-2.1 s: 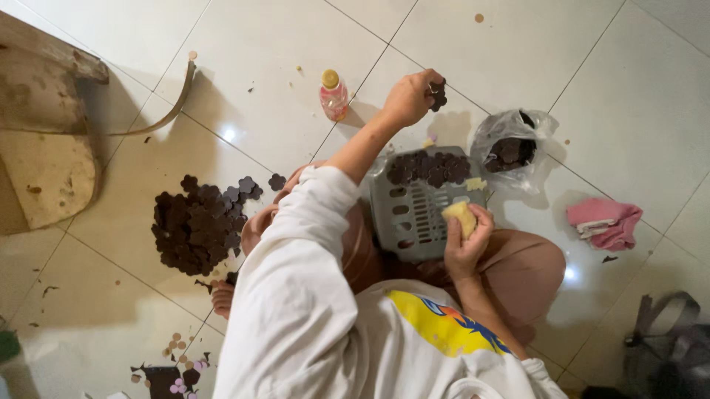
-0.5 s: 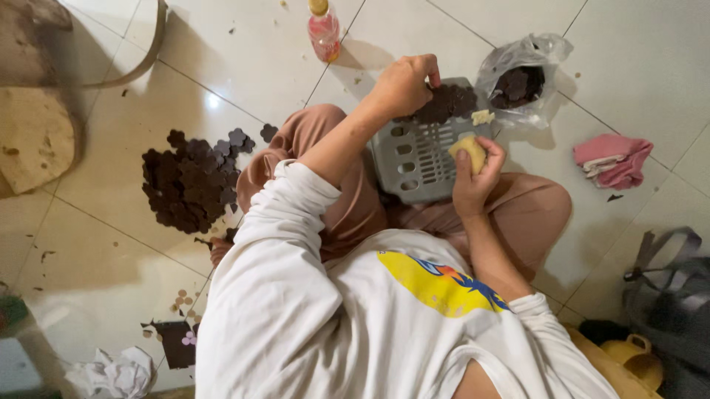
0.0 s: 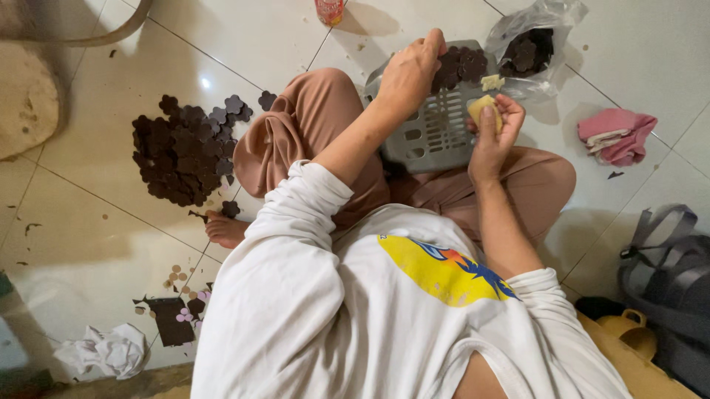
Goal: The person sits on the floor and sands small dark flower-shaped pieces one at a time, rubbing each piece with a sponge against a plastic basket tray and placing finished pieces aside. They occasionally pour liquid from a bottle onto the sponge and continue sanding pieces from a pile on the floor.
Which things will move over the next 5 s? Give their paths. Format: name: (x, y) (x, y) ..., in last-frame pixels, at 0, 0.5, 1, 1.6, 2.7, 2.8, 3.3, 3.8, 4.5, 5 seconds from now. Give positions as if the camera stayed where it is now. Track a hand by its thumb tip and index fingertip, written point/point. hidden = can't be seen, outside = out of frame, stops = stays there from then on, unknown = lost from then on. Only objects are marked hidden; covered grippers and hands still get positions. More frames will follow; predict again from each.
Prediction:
yellow sponge: (484, 112) (499, 117) (490, 134) (457, 138) (454, 142) (459, 144) (466, 134) (495, 117) (524, 92) (505, 107)
plastic bottle with yellow cap: (330, 9) (330, 9) (330, 9) (330, 9) (330, 9) (330, 9) (330, 9) outside (432, 30) (447, 27)
left hand: (449, 57)/(447, 33) (428, 66)/(443, 45) (435, 140)/(444, 128) (437, 177)/(443, 140) (437, 178)/(442, 146) (437, 178)/(442, 146) (405, 66)/(379, 25) outside (458, 62)/(497, 40) (485, 77)/(501, 60)
right hand: (492, 91)/(504, 79) (515, 106)/(521, 94) (488, 129)/(496, 115) (455, 143)/(457, 138) (457, 143)/(458, 139) (464, 140)/(464, 135) (459, 146)/(460, 125) (494, 113)/(496, 102) (530, 93)/(534, 79) (514, 101)/(514, 88)

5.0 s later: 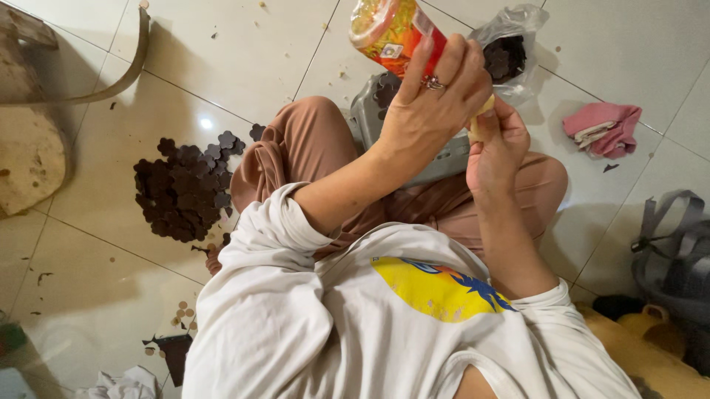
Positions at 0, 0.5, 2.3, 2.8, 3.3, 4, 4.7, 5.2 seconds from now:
yellow sponge: (481, 114) (494, 107) (467, 96) (429, 139) (428, 149) (445, 147) (431, 142) (437, 133)
plastic bottle with yellow cap: (413, 48) (398, 70) hidden hidden hidden hidden hidden hidden
left hand: (453, 89)/(465, 71) (414, 95)/(449, 58) unknown
right hand: (488, 108)/(487, 96) (502, 104)/(500, 90) (459, 98)/(463, 80) (428, 151)/(424, 133) (431, 155)/(430, 145) (448, 151)/(441, 144) (443, 141)/(438, 135) (440, 144)/(434, 141)

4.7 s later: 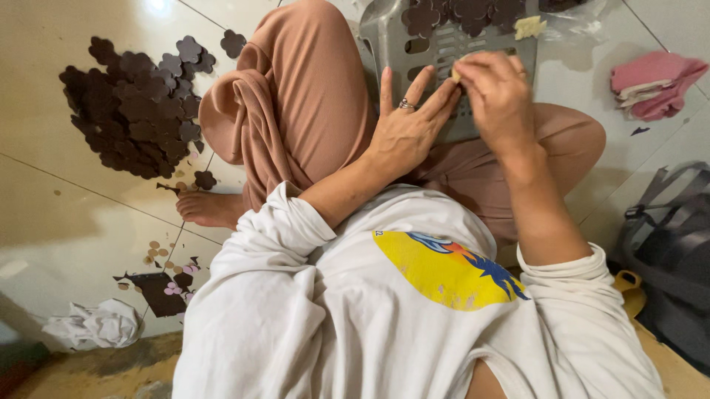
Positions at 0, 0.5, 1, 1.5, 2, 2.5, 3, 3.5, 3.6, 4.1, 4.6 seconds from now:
yellow sponge: (458, 74) (467, 63) (474, 83) (510, 85) (504, 94) (467, 85) (471, 89) (462, 106) (488, 111) (458, 86) (465, 75)
dark flower-shaped piece: (458, 82) (459, 83) (460, 76) (463, 80) (463, 75) (464, 75) (465, 77) (464, 77) (464, 75) (465, 72) (466, 67)
left hand: (433, 119)/(454, 86) (436, 118)/(453, 85) (435, 116)/(452, 86) (449, 80)/(460, 69) (456, 91)/(448, 79) (450, 83)/(445, 82) (451, 81)/(444, 81) (453, 81)/(444, 79) (452, 81)/(445, 76) (447, 77)/(458, 61) (449, 72)/(449, 71)
right hand: (473, 76)/(469, 67) (468, 79)/(462, 74) (478, 84)/(475, 78) (502, 85)/(509, 67) (496, 94)/(498, 81) (464, 91)/(464, 85) (467, 99)/(466, 91) (467, 104)/(464, 98) (484, 109)/(483, 99) (458, 91)/(456, 83) (462, 84)/(462, 75)

